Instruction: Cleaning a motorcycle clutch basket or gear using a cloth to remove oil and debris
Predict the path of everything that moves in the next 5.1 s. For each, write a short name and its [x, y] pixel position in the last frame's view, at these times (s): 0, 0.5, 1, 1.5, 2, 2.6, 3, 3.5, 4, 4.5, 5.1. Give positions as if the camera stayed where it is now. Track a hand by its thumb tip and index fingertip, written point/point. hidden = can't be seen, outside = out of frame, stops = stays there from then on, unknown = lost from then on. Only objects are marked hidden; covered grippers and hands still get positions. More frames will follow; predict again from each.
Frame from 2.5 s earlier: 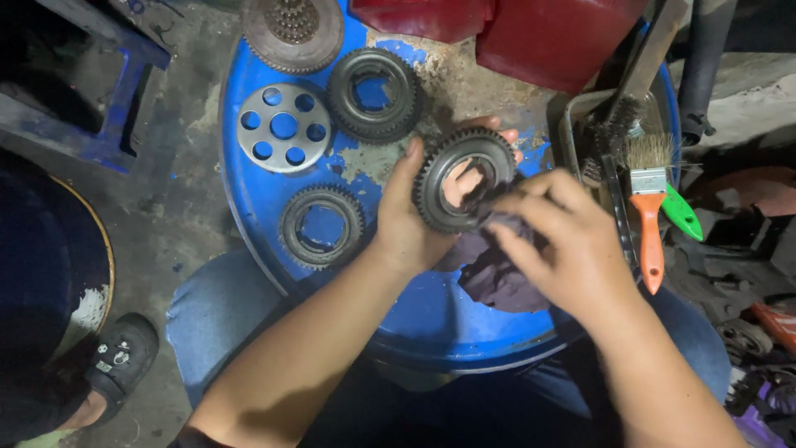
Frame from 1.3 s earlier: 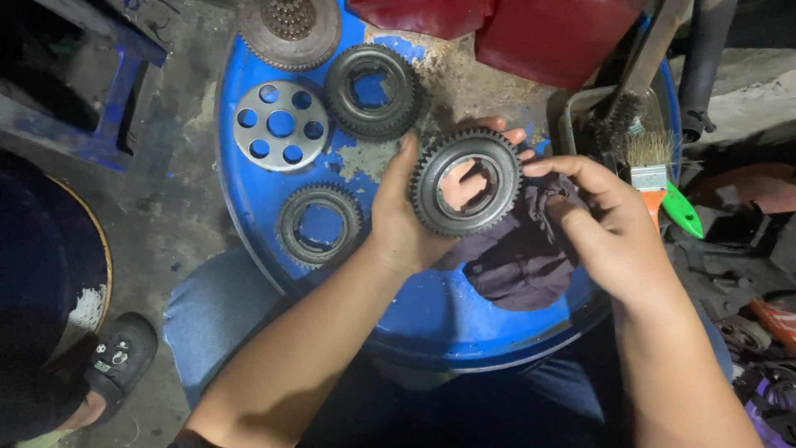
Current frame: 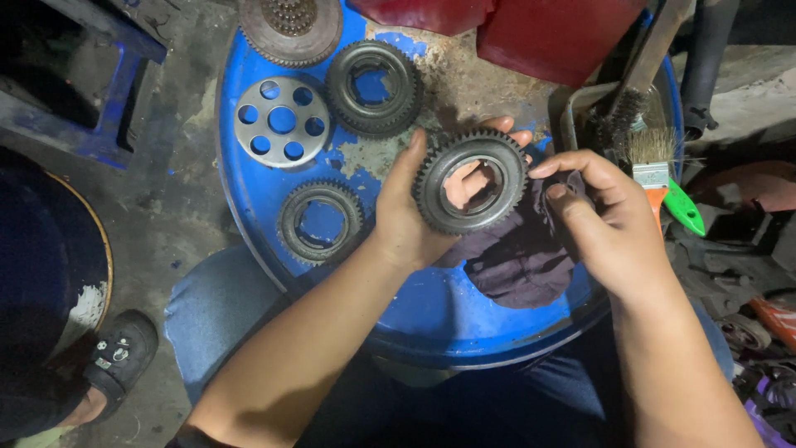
dark steel toothed gear: [471, 182] [471, 181] [478, 191] [479, 191] [461, 175] [479, 187] [499, 194] [495, 202] [488, 201] stops
dark purple cloth: [525, 246] [531, 243] [520, 232] [480, 271] [501, 252] [516, 244] [503, 256] [494, 261] [506, 247] [496, 267] [488, 271]
left hand: [420, 131]/[507, 126] [416, 129]/[505, 126] [454, 163]/[524, 138] [443, 149]/[513, 142] [410, 123]/[487, 122] [433, 154]/[515, 134] [492, 195]/[545, 170] [482, 163]/[550, 167] [487, 154]/[547, 155] [461, 135]/[528, 138] [466, 147]/[529, 145]
right hand: [559, 188]/[538, 178] [564, 173]/[583, 152] [542, 178]/[573, 149] [475, 250]/[455, 236] [505, 232]/[500, 211] [542, 202]/[545, 184] [517, 237]/[503, 213] [506, 246]/[489, 225] [519, 218]/[516, 198] [522, 264]/[486, 233] [492, 250]/[471, 237]

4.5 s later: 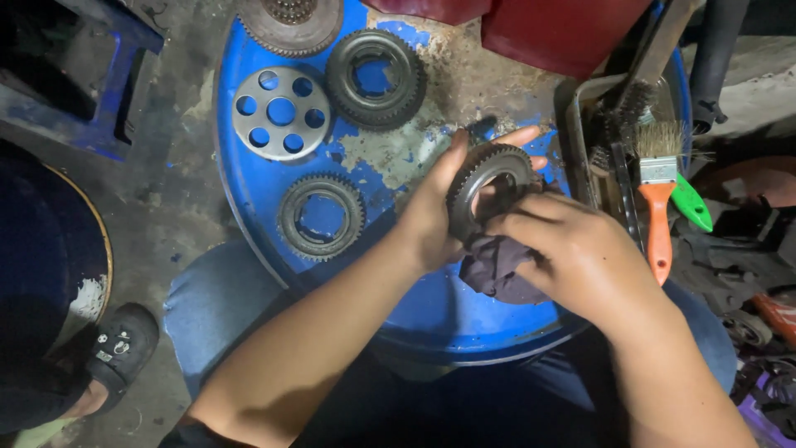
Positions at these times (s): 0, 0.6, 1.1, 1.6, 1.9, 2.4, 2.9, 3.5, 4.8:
dark purple cloth: [500, 264] [491, 268] [519, 246] [520, 243] [512, 247] [518, 245] [517, 244] [518, 244] [494, 263]
left hand: [466, 129]/[534, 132] [471, 141]/[535, 139] [503, 163]/[557, 152] [497, 154]/[550, 143] [502, 160]/[554, 154] [504, 160]/[555, 151] [506, 162]/[555, 150] [501, 160]/[553, 149] [491, 155]/[546, 152]
right hand: [526, 261]/[490, 230] [496, 248]/[475, 234] [543, 200]/[541, 180] [536, 190]/[554, 192] [527, 204]/[526, 202] [548, 193]/[553, 193] [551, 193]/[555, 192] [551, 196]/[549, 191] [523, 232]/[483, 227]

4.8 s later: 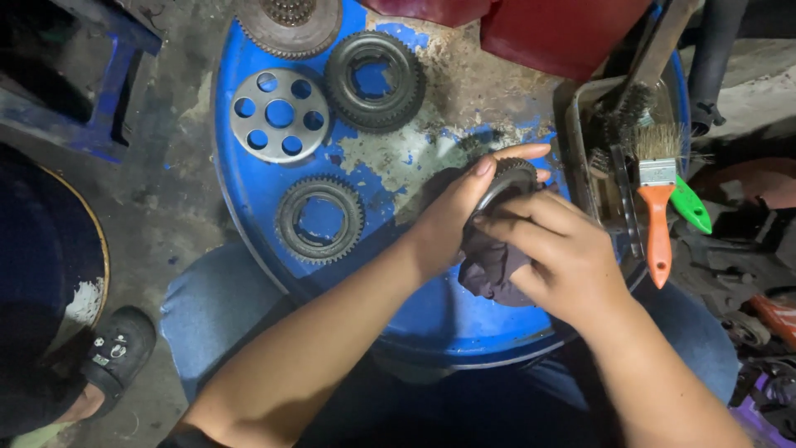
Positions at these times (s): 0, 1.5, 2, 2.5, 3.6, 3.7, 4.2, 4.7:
dark steel toothed gear: [502, 193] [469, 178] [499, 203] [490, 204] [481, 193] [486, 195] [493, 204] [494, 204]
dark purple cloth: [494, 265] [505, 250] [495, 270] [510, 249] [516, 255] stops
left hand: [490, 157]/[545, 153] [406, 124]/[498, 111] [453, 157]/[545, 146] [483, 170]/[556, 154] [420, 138]/[522, 131] [430, 140]/[530, 134] [460, 159]/[540, 146] [465, 166]/[548, 154]
right hand: [522, 234]/[482, 229] [510, 239]/[528, 198] [503, 244]/[493, 237] [522, 200]/[546, 187] [530, 230]/[532, 208] [538, 209]/[553, 200] [526, 213]/[532, 201] [531, 211]/[529, 205]

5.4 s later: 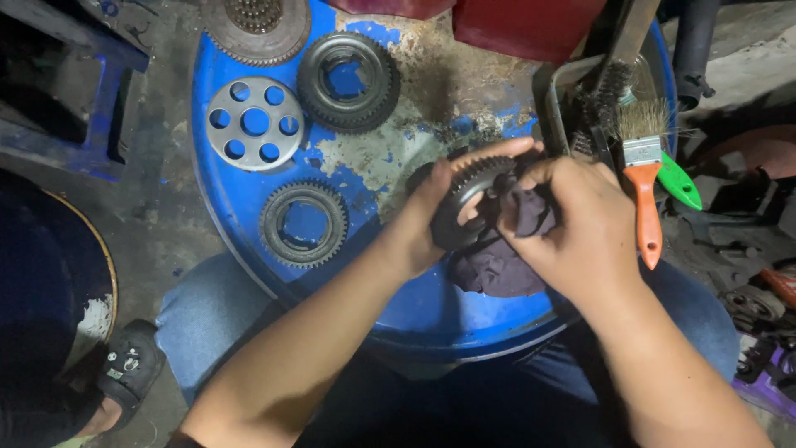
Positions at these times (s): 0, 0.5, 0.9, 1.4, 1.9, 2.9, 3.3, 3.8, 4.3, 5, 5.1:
left hand: [442, 165]/[527, 148] [444, 165]/[526, 152] [441, 153]/[520, 150] [447, 167]/[515, 148] [451, 179]/[513, 143] [477, 196]/[524, 148] [434, 185]/[523, 150] [452, 177]/[523, 154] [451, 175]/[519, 151] [464, 176]/[523, 154] [466, 177]/[521, 155]
right hand: [506, 208]/[523, 190] [498, 212]/[521, 198] [510, 209]/[523, 192] [505, 206]/[515, 190] [512, 192]/[515, 179] [511, 208]/[514, 186] [505, 212]/[515, 193] [503, 222]/[510, 202] [497, 227]/[514, 200] [500, 211]/[495, 207] [497, 217]/[502, 203]

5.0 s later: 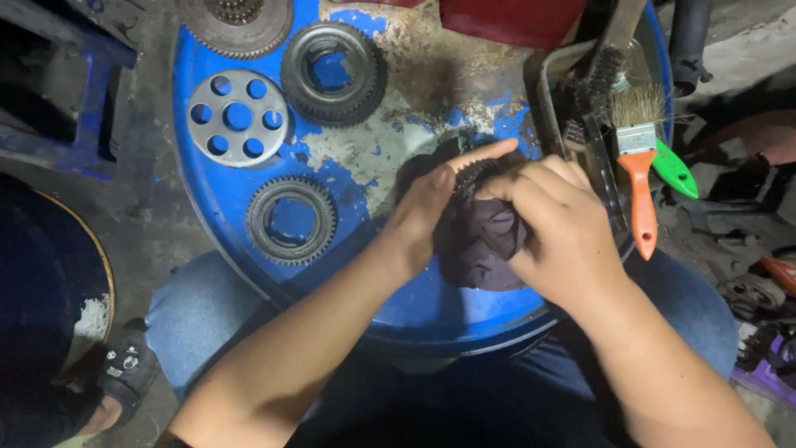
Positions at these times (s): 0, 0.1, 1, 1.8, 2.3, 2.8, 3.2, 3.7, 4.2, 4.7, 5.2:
right hand: [489, 204]/[485, 200] [488, 211]/[491, 196] [491, 219]/[514, 198] [491, 204]/[491, 186] [482, 206]/[485, 196] [479, 214]/[474, 204] [473, 208]/[475, 194] [481, 191]/[493, 173] [480, 196]/[491, 176] [486, 201]/[493, 182] [487, 198]/[493, 183]

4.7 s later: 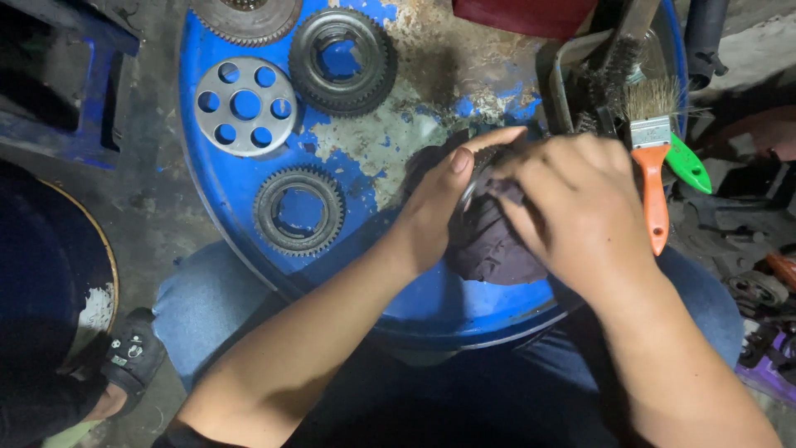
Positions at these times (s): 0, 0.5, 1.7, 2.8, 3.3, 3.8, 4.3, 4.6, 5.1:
dark purple cloth: [494, 234] [498, 235] [482, 241] [489, 240] [487, 236] [477, 259] [502, 235] [500, 234] [492, 241]
left hand: [466, 155]/[519, 131] [468, 156]/[519, 132] [461, 152]/[518, 133] [469, 155]/[521, 141] [470, 157]/[521, 139] [461, 151]/[523, 143] [465, 150]/[525, 138] [468, 150]/[524, 139] [476, 167]/[524, 145]
right hand: [498, 194]/[506, 174] [500, 190]/[507, 175] [485, 199]/[482, 185] [501, 199]/[520, 199] [499, 185]/[526, 187] [476, 244]/[477, 237] [520, 188]/[541, 181] [512, 193]/[524, 177] [495, 200]/[508, 182]

